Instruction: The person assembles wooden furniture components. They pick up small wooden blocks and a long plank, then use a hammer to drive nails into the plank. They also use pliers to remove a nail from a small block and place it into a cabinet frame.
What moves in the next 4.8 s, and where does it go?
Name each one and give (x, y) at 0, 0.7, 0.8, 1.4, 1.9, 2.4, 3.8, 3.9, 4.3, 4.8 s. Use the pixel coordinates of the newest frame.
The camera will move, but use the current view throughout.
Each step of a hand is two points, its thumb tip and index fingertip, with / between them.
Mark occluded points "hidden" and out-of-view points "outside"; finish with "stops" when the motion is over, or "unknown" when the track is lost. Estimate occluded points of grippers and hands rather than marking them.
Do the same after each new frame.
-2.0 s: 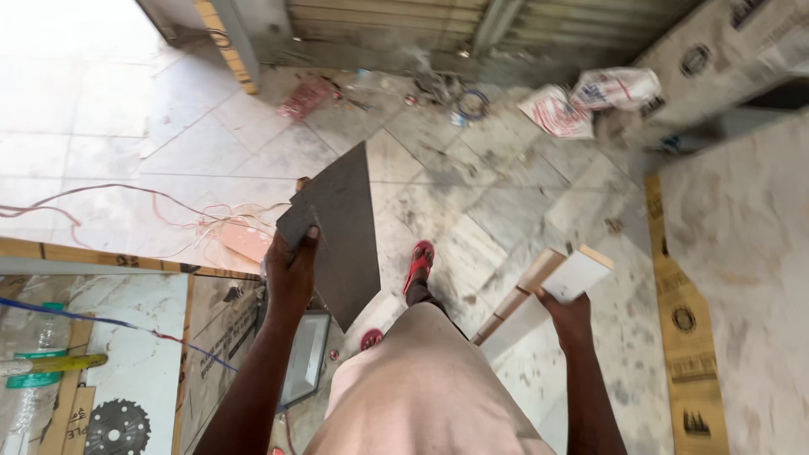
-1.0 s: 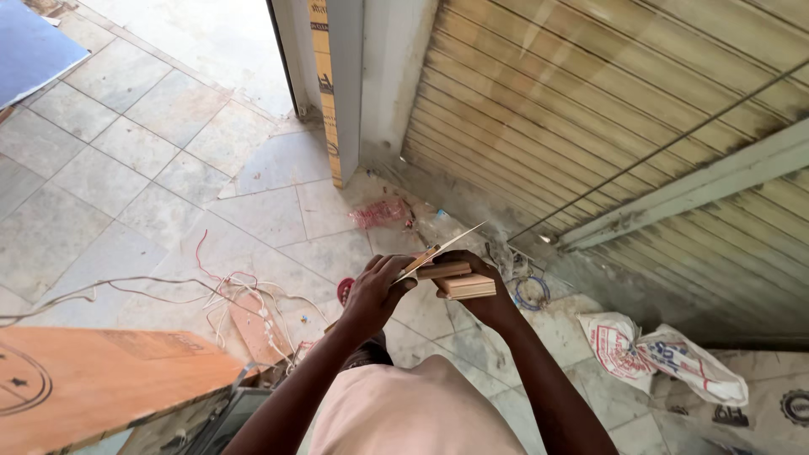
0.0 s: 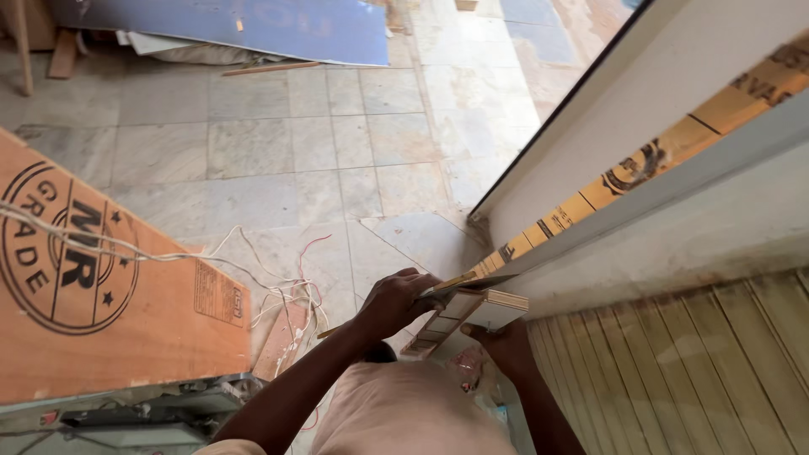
long plywood plank: (478, 317) (403, 154) (385, 127) (330, 34) (295, 15) outside outside outside outside outside
dark grey laminate sheet: (461, 283) (388, 125) (373, 94) (250, 7) outside outside outside outside outside outside
notched cream and red wooden strip: (442, 321) (387, 191) (378, 162) (265, 96) (239, 85) (218, 31) outside outside outside outside
thin wooden stick: (430, 250) (372, 104) (352, 75) (236, 10) outside outside outside outside outside outside
left hand: (442, 305)/(440, 287) (376, 134)/(372, 117) (357, 108)/(348, 92) (251, 29)/(237, 23) (230, 15)/(217, 15) outside outside unknown
right hand: (466, 328)/(478, 302) (394, 163)/(398, 148) (381, 133)/(384, 122) (332, 32)/(331, 20) (292, 8)/(288, 4) outside outside outside outside outside

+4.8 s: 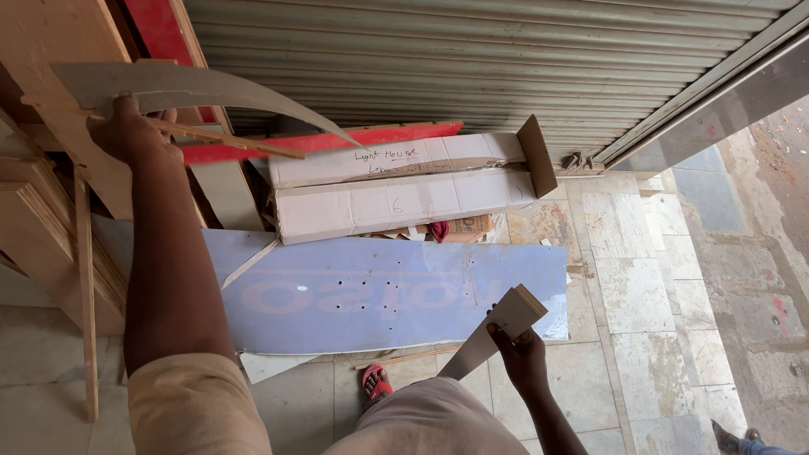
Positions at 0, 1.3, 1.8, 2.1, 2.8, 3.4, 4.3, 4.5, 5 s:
long plywood plank: (487, 339) (488, 346) (494, 333) (496, 334) (489, 341) (513, 341) (602, 435) outside outside
dark grey laminate sheet: (202, 88) (330, 159) (344, 166) stops
notched cream and red wooden strip: (316, 142) (341, 180) stops
thin wooden stick: (202, 134) (284, 227) (354, 288) (327, 180) (315, 145) stops
left hand: (126, 93)/(98, 106) (264, 195)/(272, 205) (342, 264)/(348, 274) (304, 172)/(310, 178) (498, 318)/(500, 290) (533, 354)/(519, 330) outside/(621, 399) outside/(642, 429) outside
right hand: (492, 328)/(494, 312) (493, 334)/(494, 319) (500, 321)/(501, 306) (501, 321)/(503, 308) (488, 330)/(490, 318) (524, 351)/(526, 348) (623, 452)/(624, 434) outside/(643, 454) outside

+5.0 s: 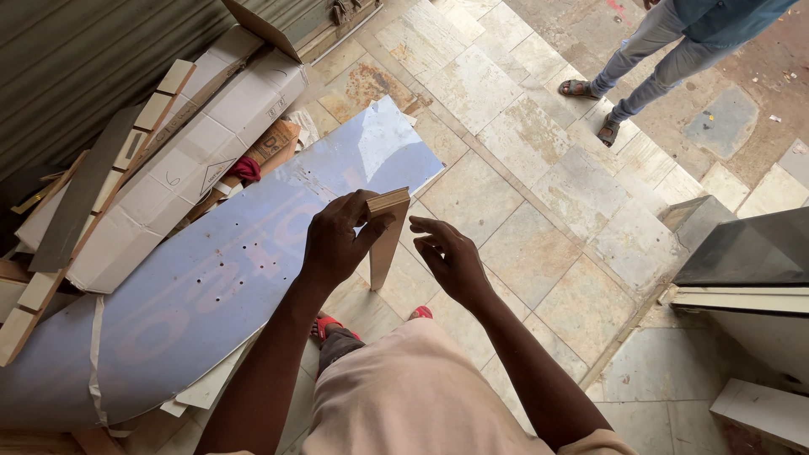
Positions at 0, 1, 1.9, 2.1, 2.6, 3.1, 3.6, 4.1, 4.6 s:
long plywood plank: (384, 240) (368, 297) outside outside outside outside outside outside outside
left hand: (392, 219)/(377, 205) (360, 298)/(358, 278) outside outside outside outside outside outside outside
right hand: (418, 244)/(413, 221) (373, 302)/(388, 286) outside outside outside outside outside outside outside

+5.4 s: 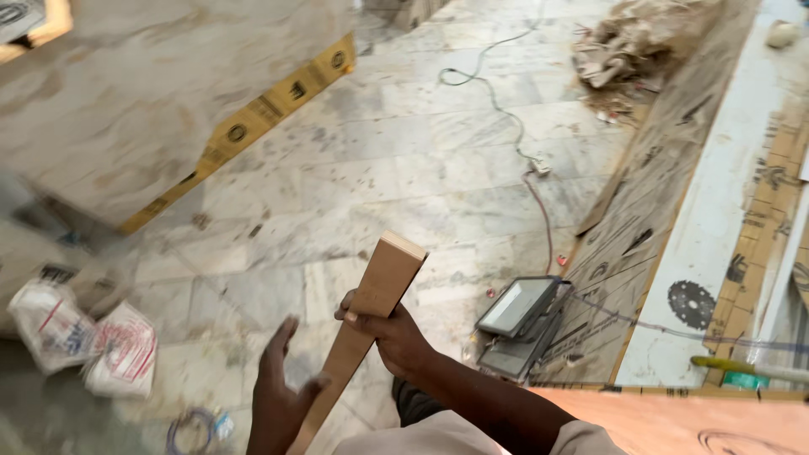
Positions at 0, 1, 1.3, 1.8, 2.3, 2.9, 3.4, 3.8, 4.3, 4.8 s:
long plywood plank: (346, 354) (429, 58) (468, 22) outside outside outside outside outside outside outside
left hand: (333, 374)/(292, 323) (393, 128)/(392, 117) (425, 59)/(420, 57) outside outside outside outside outside outside outside
right hand: (353, 319)/(351, 300) (447, 15)/(442, 28) (468, 2)/(462, 16) outside outside outside outside outside outside outside

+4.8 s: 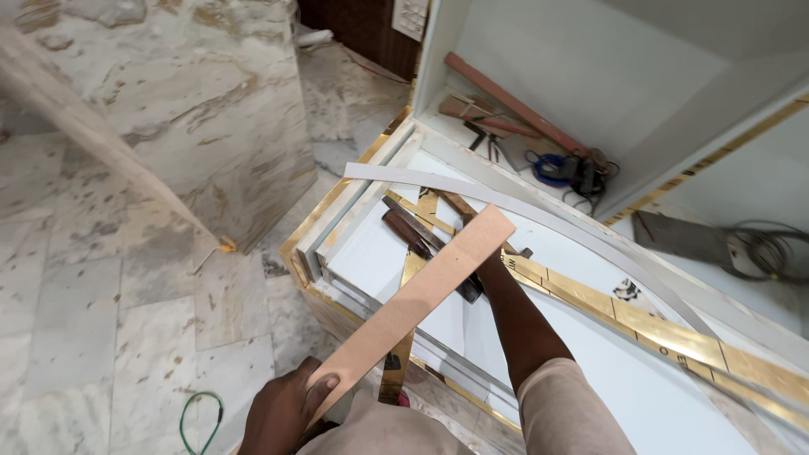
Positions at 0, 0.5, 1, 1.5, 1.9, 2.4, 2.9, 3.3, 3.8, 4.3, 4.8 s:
long plywood plank: (386, 326) (385, 314) (367, 326) (370, 341) (407, 427) outside outside outside outside outside outside
wooden-handled hammer: (465, 212) (487, 235) (563, 236) outside outside outside outside outside outside outside outside
left hand: (331, 374)/(318, 379) (340, 364)/(333, 371) (328, 369)/(316, 368) (330, 364)/(329, 361) (356, 424)/(345, 421) outside outside outside outside outside outside
right hand: (459, 233)/(468, 219) (482, 238)/(485, 226) (547, 248)/(558, 231) outside/(521, 420) outside outside outside outside outside outside outside

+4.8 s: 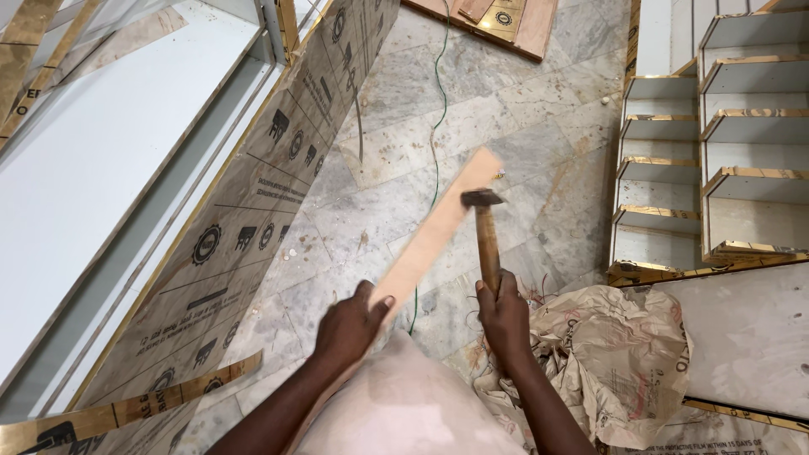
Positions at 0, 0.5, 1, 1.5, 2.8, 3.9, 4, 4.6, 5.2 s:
long plywood plank: (399, 281) (386, 280) (374, 293) (367, 292) (142, 163) (425, 225) (413, 223) (357, 223) (344, 229)
wooden-handled hammer: (488, 255) (467, 246) (453, 253) (449, 252) (506, 272) (473, 190) (462, 194) (408, 243) (447, 234)
left hand: (387, 298)/(367, 294) (372, 302)/(353, 303) (365, 310)/(349, 308) (359, 312)/(343, 311) (218, 217)/(196, 219) (270, 361)/(280, 365) (281, 366)/(283, 372) (372, 229)/(375, 175) (356, 206)/(369, 179)
right hand: (498, 279)/(500, 281) (474, 280)/(483, 269) (459, 287)/(468, 274) (453, 287)/(462, 277) (480, 280)/(484, 277) (444, 211)/(450, 195) (430, 211)/(434, 195) (362, 273)/(365, 262) (416, 259)/(425, 243)

